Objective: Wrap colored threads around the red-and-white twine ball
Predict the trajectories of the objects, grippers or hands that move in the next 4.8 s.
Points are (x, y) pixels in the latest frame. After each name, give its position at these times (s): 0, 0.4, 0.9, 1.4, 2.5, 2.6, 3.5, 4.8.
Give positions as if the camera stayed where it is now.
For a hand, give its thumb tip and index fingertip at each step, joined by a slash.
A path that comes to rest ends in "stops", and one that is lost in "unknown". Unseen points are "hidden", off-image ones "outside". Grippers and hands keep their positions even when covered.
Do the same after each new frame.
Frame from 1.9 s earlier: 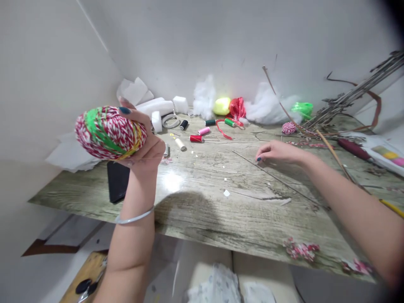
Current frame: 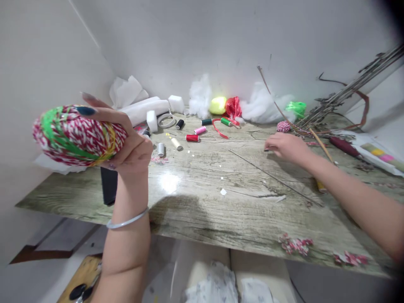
large red-and-white twine ball: (79, 136) (74, 138) (62, 132) (163, 127) (228, 168) (226, 167) (215, 157) (186, 133)
yellow thread spool: (321, 185) (321, 185) (321, 185) (321, 185) (321, 185) (321, 185) (321, 185) (322, 152)
left hand: (83, 156)/(66, 105) (85, 158)/(71, 106) (50, 132)/(52, 104) (147, 118)/(174, 116) (226, 169)/(241, 159) (224, 167)/(239, 157) (205, 152)/(224, 145) (179, 127)/(182, 131)
right hand: (269, 148)/(267, 152) (307, 138)/(305, 140) (347, 140)/(350, 138) unknown

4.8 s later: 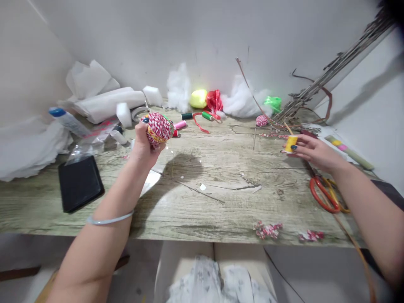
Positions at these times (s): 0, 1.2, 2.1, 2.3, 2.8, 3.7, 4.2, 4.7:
large red-and-white twine ball: (158, 129) (160, 135) (178, 160) (183, 167) (194, 176) (189, 175) (187, 178) (187, 180)
yellow thread spool: (291, 145) (316, 154) (305, 163) (301, 165) stops
left hand: (149, 122)/(154, 127) (145, 127)/(170, 124) unknown
right hand: (290, 148)/(287, 140) (310, 160)/(305, 156) unknown

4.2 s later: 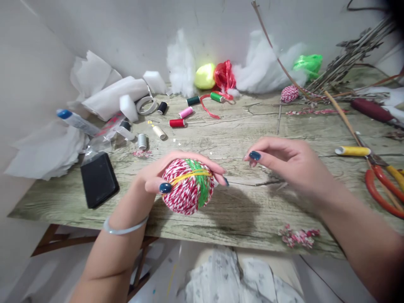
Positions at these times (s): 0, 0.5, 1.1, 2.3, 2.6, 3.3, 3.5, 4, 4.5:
large red-and-white twine ball: (187, 186) (188, 187) (193, 181) (207, 172) (204, 172) (205, 176) (203, 175) (202, 175) (201, 171)
left hand: (167, 199)/(222, 173) (163, 194)/(212, 177) (170, 185)/(219, 173) (211, 183)/(223, 165) (207, 185)/(221, 164) (209, 189)/(223, 170) (205, 187)/(220, 168) (204, 186)/(220, 167) (188, 171)/(218, 161)
right hand: (250, 157)/(246, 163) (248, 166)/(245, 171) (237, 175)/(230, 177) (247, 151)/(247, 153) (248, 152)/(245, 154) (245, 153)/(260, 104) (261, 141)/(259, 112) (242, 159)/(232, 144) (231, 164)/(232, 173)

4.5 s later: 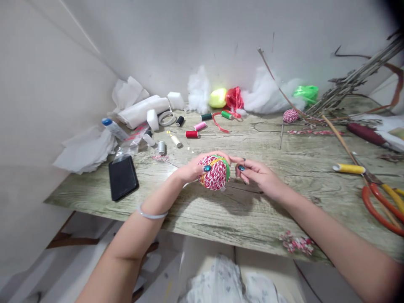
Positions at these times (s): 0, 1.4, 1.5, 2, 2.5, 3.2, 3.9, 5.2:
large red-and-white twine ball: (214, 172) (210, 169) (212, 171) (218, 169) (213, 166) (201, 157) (215, 158) (194, 139)
left hand: (206, 169)/(228, 166) (194, 164)/(219, 162) (194, 165)/(221, 163) (209, 168)/(230, 163) (204, 162)/(224, 159) (187, 149)/(205, 146) (215, 152)/(222, 150) (195, 135)/(198, 127)
right hand: (238, 169)/(238, 178) (232, 176)/(227, 171) (234, 173)/(230, 174) (243, 172)/(236, 174) (251, 166)/(248, 167) (265, 147)/(264, 152) (264, 150)/(259, 154) (281, 125)/(295, 91)

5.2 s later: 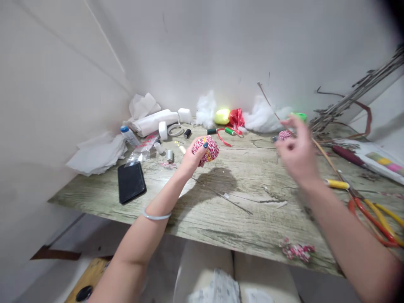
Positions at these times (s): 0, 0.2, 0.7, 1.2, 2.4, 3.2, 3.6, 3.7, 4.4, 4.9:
large red-and-white twine ball: (205, 149) (213, 153) (179, 136) (187, 139) (225, 162) (233, 175) (231, 174) (229, 173) (225, 163) (231, 173)
left hand: (208, 145)/(208, 140) (217, 154)/(217, 142) (175, 129)/(177, 133) (186, 132)/(190, 135) (229, 165)/(228, 151) (229, 190)/(236, 164) (233, 188)/(236, 164) (234, 189)/(234, 162) (229, 174)/(230, 152) (229, 189)/(234, 166)
right hand: (278, 142)/(288, 118) (212, 183)/(214, 160) (310, 140)/(303, 140) (335, 122)/(325, 114) (233, 181)/(233, 191) (249, 166)/(245, 170) (239, 183)/(233, 184) (239, 185)/(232, 186) (239, 181)/(235, 185) (242, 176)/(237, 178)

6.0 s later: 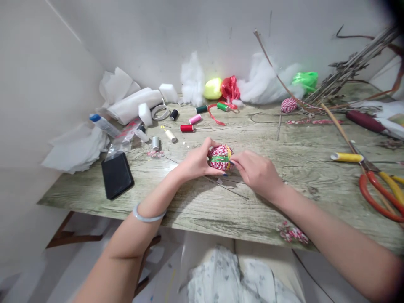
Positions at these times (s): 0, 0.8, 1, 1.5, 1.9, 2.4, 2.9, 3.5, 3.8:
large red-and-white twine ball: (220, 157) (217, 150) (215, 149) (221, 168) (225, 171) (224, 165) (221, 158) (215, 153) (214, 152)
left hand: (225, 175)/(218, 149) (222, 159)/(221, 137) (217, 153)/(217, 137) (219, 179)/(230, 156) (224, 185)/(232, 159) (226, 181)/(226, 156) (227, 178)/(228, 146) (216, 161)/(213, 144) (215, 158)/(212, 143)
right hand: (234, 162)/(231, 163) (229, 167)/(227, 171) (233, 164)/(226, 168) (235, 156)/(229, 160) (237, 152)/(234, 159) (237, 154)/(232, 158) (230, 166)/(224, 163) (230, 164)/(226, 165) (232, 162)/(228, 162)

